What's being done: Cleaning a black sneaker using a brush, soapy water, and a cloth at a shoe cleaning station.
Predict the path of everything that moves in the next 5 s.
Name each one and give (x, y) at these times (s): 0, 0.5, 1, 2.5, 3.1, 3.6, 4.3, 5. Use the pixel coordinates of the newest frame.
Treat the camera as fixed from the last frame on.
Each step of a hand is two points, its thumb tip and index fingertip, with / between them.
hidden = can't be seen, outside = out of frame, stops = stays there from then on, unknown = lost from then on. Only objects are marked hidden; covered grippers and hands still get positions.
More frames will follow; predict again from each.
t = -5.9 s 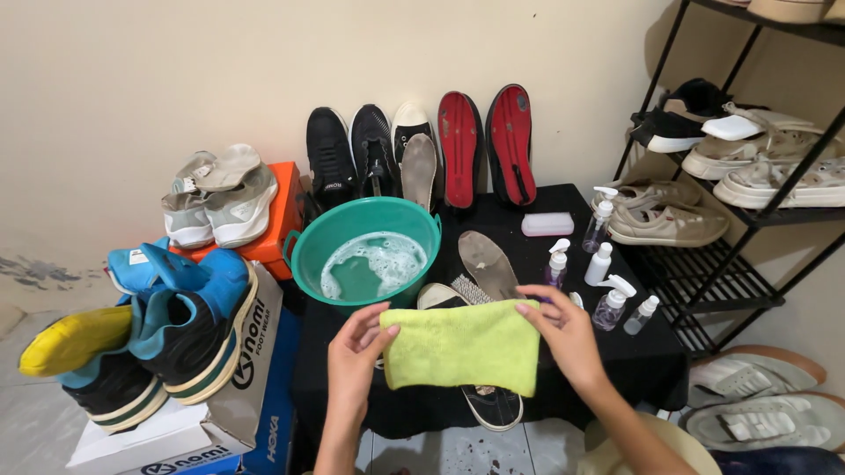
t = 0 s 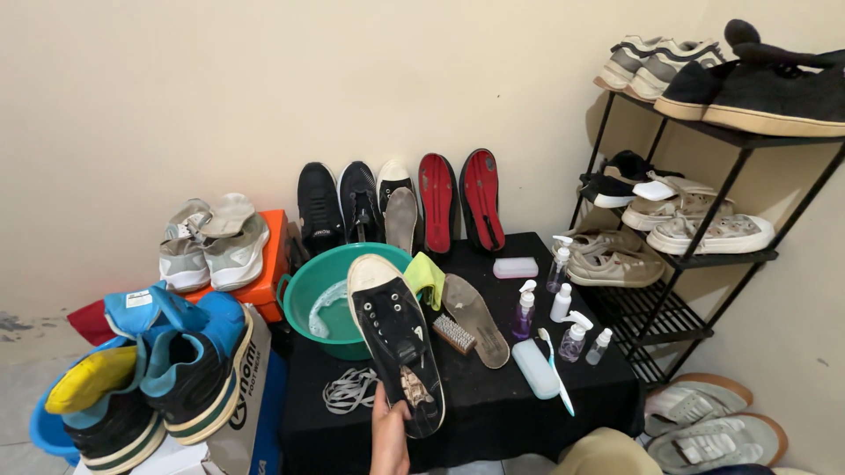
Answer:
black canvas sneaker with white toe cap: (395, 344) (415, 335) (431, 333) (435, 346) (429, 345) (466, 337) (426, 328) (427, 333)
purple spray bottle: (523, 314) (523, 314) (523, 314) (523, 314) (523, 314) (523, 314) (523, 314) (518, 296)
left hand: (405, 422)/(399, 376) (422, 414)/(421, 372) (435, 410)/(432, 371) (397, 360)/(422, 365) (374, 354)/(394, 342) (477, 398)/(425, 345) (389, 362)/(402, 347) (371, 369)/(399, 349)

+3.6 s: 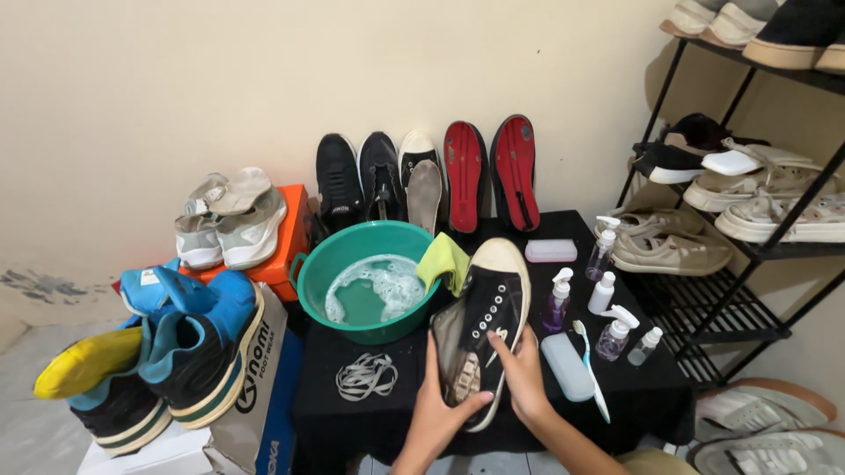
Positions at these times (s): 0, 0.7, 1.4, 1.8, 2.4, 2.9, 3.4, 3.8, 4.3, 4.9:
black canvas sneaker with white toe cap: (483, 332) (437, 321) (438, 327) (430, 326) (425, 323) (424, 324) (420, 325) stops
purple spray bottle: (557, 302) (557, 302) (547, 285) (518, 330) (470, 380) (457, 384) (460, 376) (462, 346) (456, 337) (453, 330)
left hand: (492, 405)/(437, 339) (394, 359)/(410, 341) (373, 365)/(406, 343) (372, 362)/(399, 338) (369, 360)/(398, 335) (370, 361)/(397, 336) (368, 361)/(395, 337) (361, 359)/(390, 336) stops
right hand: (491, 339)/(499, 323) (528, 294)/(546, 270) (537, 281)/(550, 280) (503, 331)/(514, 318) (465, 389)/(439, 353) (457, 391)/(429, 360) (456, 381)/(434, 347) (461, 354)/(443, 316) (453, 343)/(437, 309) (452, 336)/(438, 303)

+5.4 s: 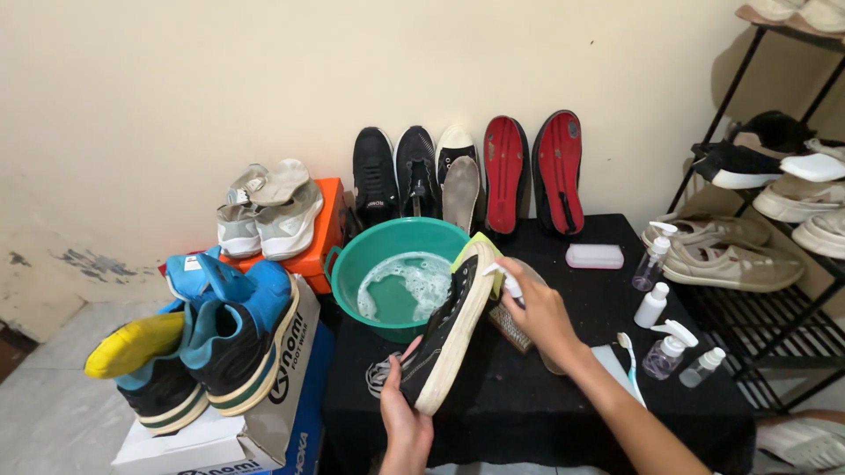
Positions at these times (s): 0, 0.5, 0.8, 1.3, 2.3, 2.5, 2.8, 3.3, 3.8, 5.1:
black canvas sneaker with white toe cap: (448, 330) (446, 330) (447, 327) (447, 327) (371, 328) (371, 329) (368, 327) (362, 316) stops
purple spray bottle: (512, 288) (511, 282) (551, 262) (590, 299) stops
wooden scrub brush: (510, 331) (510, 331) (510, 331) (510, 331) (500, 310) (476, 266) (415, 277) (411, 291) (403, 297) (407, 226)
left hand: (391, 359)/(423, 340) (390, 358)/(422, 340) (391, 358)/(422, 340) (389, 359)/(419, 341) (325, 374)/(354, 347) (324, 368)/(351, 344) (324, 364)/(350, 340) stops
right hand: (508, 298)/(500, 259) (504, 289)/(503, 251) (539, 263)/(559, 239) (582, 287)/(590, 282) (511, 323)/(517, 304) (497, 272)/(510, 259) (416, 269)/(430, 266) (437, 302)/(431, 285) (427, 305)/(416, 290) (411, 242)/(433, 229)

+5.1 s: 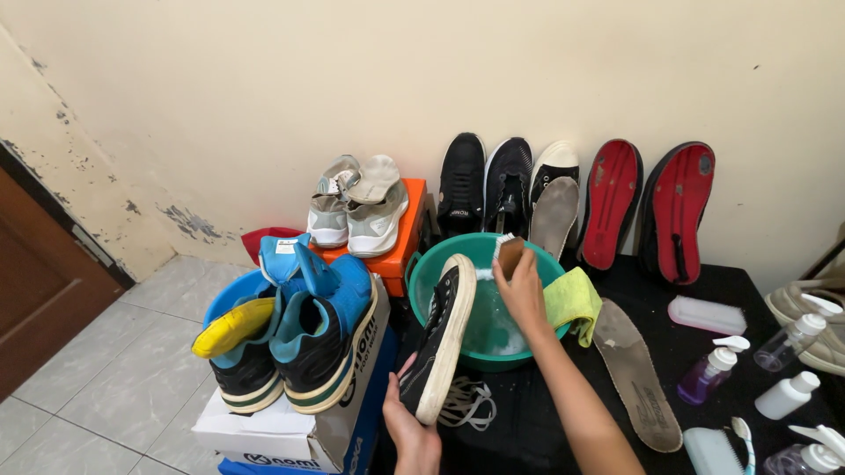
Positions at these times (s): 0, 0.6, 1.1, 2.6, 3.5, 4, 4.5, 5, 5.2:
black canvas sneaker with white toe cap: (440, 339) (440, 339) (441, 339) (439, 342) (449, 349) (484, 361) stops
wooden scrub brush: (508, 255) (503, 259) (492, 270) (490, 274) (536, 254) (591, 360) (600, 334) (565, 278) (587, 270)
left hand: (388, 378)/(418, 355) (388, 379)/(418, 355) (389, 379)/(418, 355) (387, 379)/(417, 356) (399, 392)/(431, 368) (426, 394)/(459, 374) (432, 399)/(463, 376) (439, 404)/(465, 379) (439, 404)/(465, 378)
right hand: (494, 263)/(520, 252) (489, 268)/(516, 249) (488, 281)/(503, 262) (485, 283)/(498, 261) (540, 258)/(557, 238) (625, 334)/(582, 331) (607, 325)/(614, 300) (548, 287)/(584, 271) (562, 279)/(601, 261)

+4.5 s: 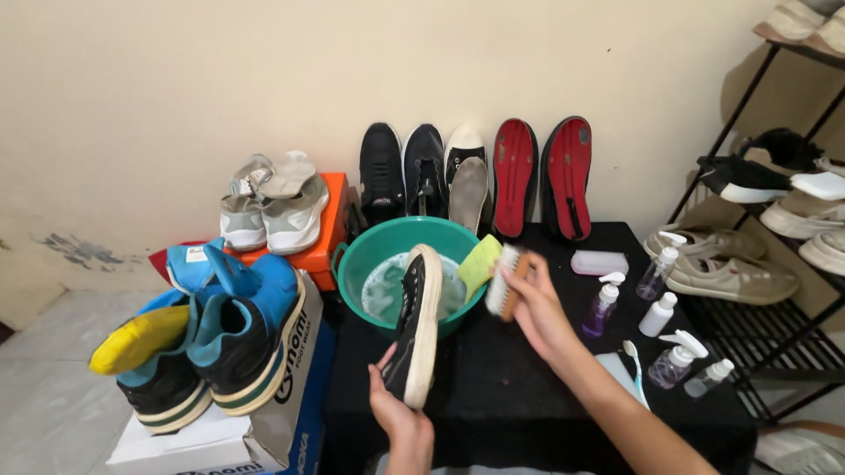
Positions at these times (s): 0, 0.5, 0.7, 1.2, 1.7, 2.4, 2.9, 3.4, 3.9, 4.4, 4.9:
black canvas sneaker with white toe cap: (416, 326) (416, 325) (415, 324) (416, 324) (415, 324) (418, 324) (417, 325) (415, 321) (436, 324) stops
wooden scrub brush: (506, 282) (475, 240) (490, 229) (486, 239) (469, 253) (464, 264) (461, 275) (481, 279) (512, 340) (468, 405) (475, 359)
left hand: (369, 368)/(396, 343) (376, 372)/(399, 346) (376, 372)/(399, 345) (377, 371)/(399, 343) (376, 371)/(399, 344) (375, 368)/(400, 343) (374, 371)/(399, 343) (372, 366)/(397, 342) (385, 360)/(414, 338) (387, 361)/(415, 338) (392, 362)/(416, 341)
right hand: (510, 273)/(515, 252) (462, 251)/(490, 233) (471, 241)/(500, 220) (468, 249)/(492, 226) (455, 266)/(473, 241) (464, 280)/(461, 248) (463, 289)/(451, 271) (472, 303)/(451, 281) (527, 309)/(497, 318) (469, 421)/(462, 388) (465, 385)/(463, 356)

